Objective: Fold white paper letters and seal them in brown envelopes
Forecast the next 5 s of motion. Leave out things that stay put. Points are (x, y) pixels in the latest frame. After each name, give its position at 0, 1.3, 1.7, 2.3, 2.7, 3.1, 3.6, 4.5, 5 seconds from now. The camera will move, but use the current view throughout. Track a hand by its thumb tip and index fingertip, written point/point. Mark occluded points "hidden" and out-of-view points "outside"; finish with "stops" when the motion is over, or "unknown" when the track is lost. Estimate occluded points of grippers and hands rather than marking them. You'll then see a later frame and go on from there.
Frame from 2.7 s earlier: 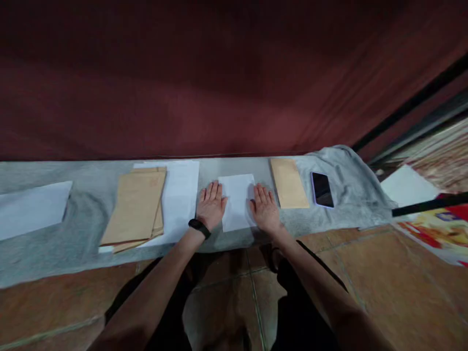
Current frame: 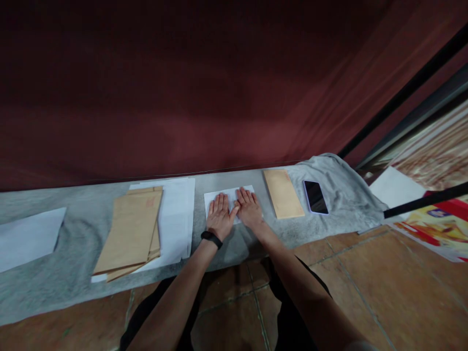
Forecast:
folded white paper sheet: (230, 206) (232, 206) (232, 207) (230, 203) (217, 186) (228, 197) (234, 210) stops
left hand: (234, 209)/(226, 197) (230, 209)/(230, 196) (223, 209)/(216, 197) (248, 224)/(238, 203) (203, 192)/(214, 187) (213, 205)/(209, 200) (213, 217)/(210, 199) (232, 215)/(234, 200) (225, 211)/(220, 198)
right hand: (236, 203)/(237, 192) (228, 201)/(229, 193) (245, 200)/(250, 190) (249, 199)/(249, 201) (253, 190)/(249, 191) (248, 200)/(249, 195) (255, 208)/(253, 200) (231, 210)/(232, 199) (240, 209)/(246, 195)

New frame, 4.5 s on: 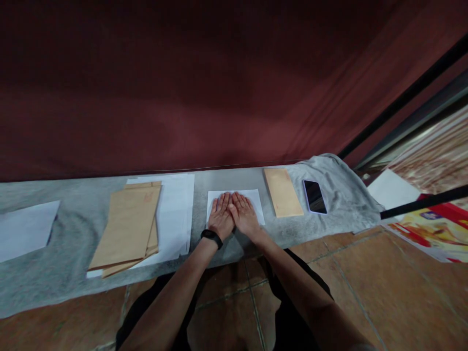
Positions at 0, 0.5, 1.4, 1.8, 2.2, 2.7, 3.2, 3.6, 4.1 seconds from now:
left hand: (232, 213)/(234, 197) (225, 208)/(220, 195) (230, 223)/(227, 207) (224, 224)/(214, 210) (235, 215)/(236, 201) (227, 206)/(220, 193) (231, 212)/(224, 197) (234, 215)/(230, 200) (230, 219)/(220, 202)
right hand: (231, 207)/(232, 196) (240, 206)/(245, 193) (239, 222)/(244, 206) (253, 220)/(258, 206) (238, 214)/(238, 203) (242, 204)/(246, 192) (242, 204)/(250, 192) (238, 208)/(241, 195) (244, 211)/(252, 197)

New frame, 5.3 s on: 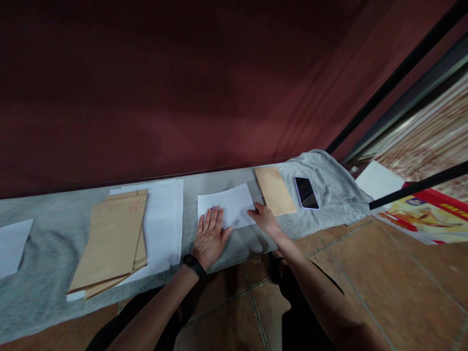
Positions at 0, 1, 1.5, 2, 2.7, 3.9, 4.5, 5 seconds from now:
folded white paper sheet: (227, 208) (226, 229) (227, 216) (227, 214) stops
left hand: (229, 227)/(222, 210) (222, 232)/(225, 218) (212, 238)/(218, 228) (215, 217)/(212, 225) (210, 216)/(210, 220) (229, 227)/(228, 210) (228, 224)/(219, 207) (221, 217)/(215, 203)
right hand: (249, 211)/(249, 213) (250, 244)/(234, 239) (245, 225)/(241, 225) (245, 213)/(244, 217) (244, 212)/(246, 213) (229, 222)/(229, 208) (237, 214)/(241, 199) (241, 212)/(244, 199)

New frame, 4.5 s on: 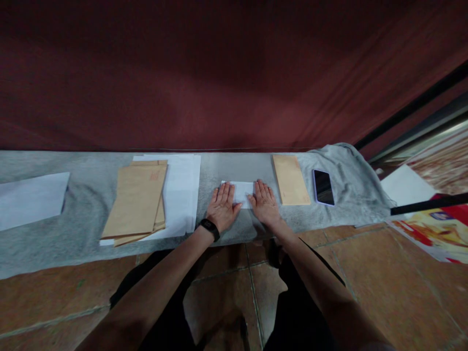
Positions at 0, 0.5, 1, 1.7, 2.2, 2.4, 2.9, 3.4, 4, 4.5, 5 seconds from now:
left hand: (240, 205)/(233, 187) (234, 197)/(230, 183) (240, 202)/(241, 187) (253, 214)/(255, 201) (250, 207)/(251, 192) (242, 201)/(243, 187) (240, 198)/(240, 184) (238, 198)/(233, 183) (238, 198)/(234, 183) (245, 207)/(246, 193) (236, 200)/(233, 185)
right hand: (249, 196)/(255, 183) (254, 196)/(258, 183) (242, 203)/(244, 189) (253, 189)/(248, 182) (252, 190)/(248, 182) (249, 195)/(249, 184) (246, 217)/(247, 199) (254, 206)/(256, 191) (257, 199)/(257, 187) (244, 203)/(243, 189) (248, 199)/(251, 185)

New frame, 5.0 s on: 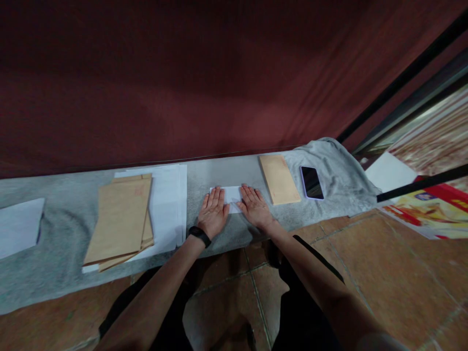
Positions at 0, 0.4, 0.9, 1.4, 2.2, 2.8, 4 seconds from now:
left hand: (227, 206)/(223, 191) (220, 204)/(212, 188) (231, 211)/(231, 196) (228, 210)/(227, 195) (223, 210)/(220, 194) (232, 208)/(230, 193) unknown
right hand: (239, 204)/(240, 189) (243, 201)/(247, 187) (235, 212)/(236, 197) (243, 209)/(243, 194) (249, 208)/(248, 194) (232, 218)/(231, 204) (230, 217)/(234, 199)

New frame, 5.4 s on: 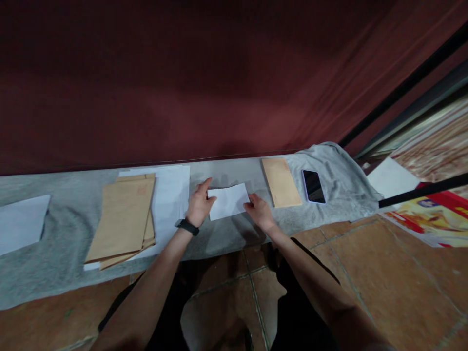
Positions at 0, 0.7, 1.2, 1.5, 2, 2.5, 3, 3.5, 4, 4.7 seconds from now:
left hand: (214, 198)/(211, 179) (235, 211)/(235, 197) (228, 212)/(227, 195) (228, 211)/(223, 195) (230, 213)/(222, 195) (230, 213)/(222, 195) (226, 212)/(222, 195) (221, 209)/(215, 193) (234, 218)/(232, 202) (236, 233)/(236, 215)
right hand: (247, 205)/(245, 201) (246, 207)/(248, 194) (226, 208)/(227, 194) (230, 207)/(232, 193) (234, 206)/(239, 190) (241, 204)/(244, 190) (236, 207)/(236, 193) (232, 208)/(235, 192) (235, 207)/(239, 191) (241, 211)/(242, 197)

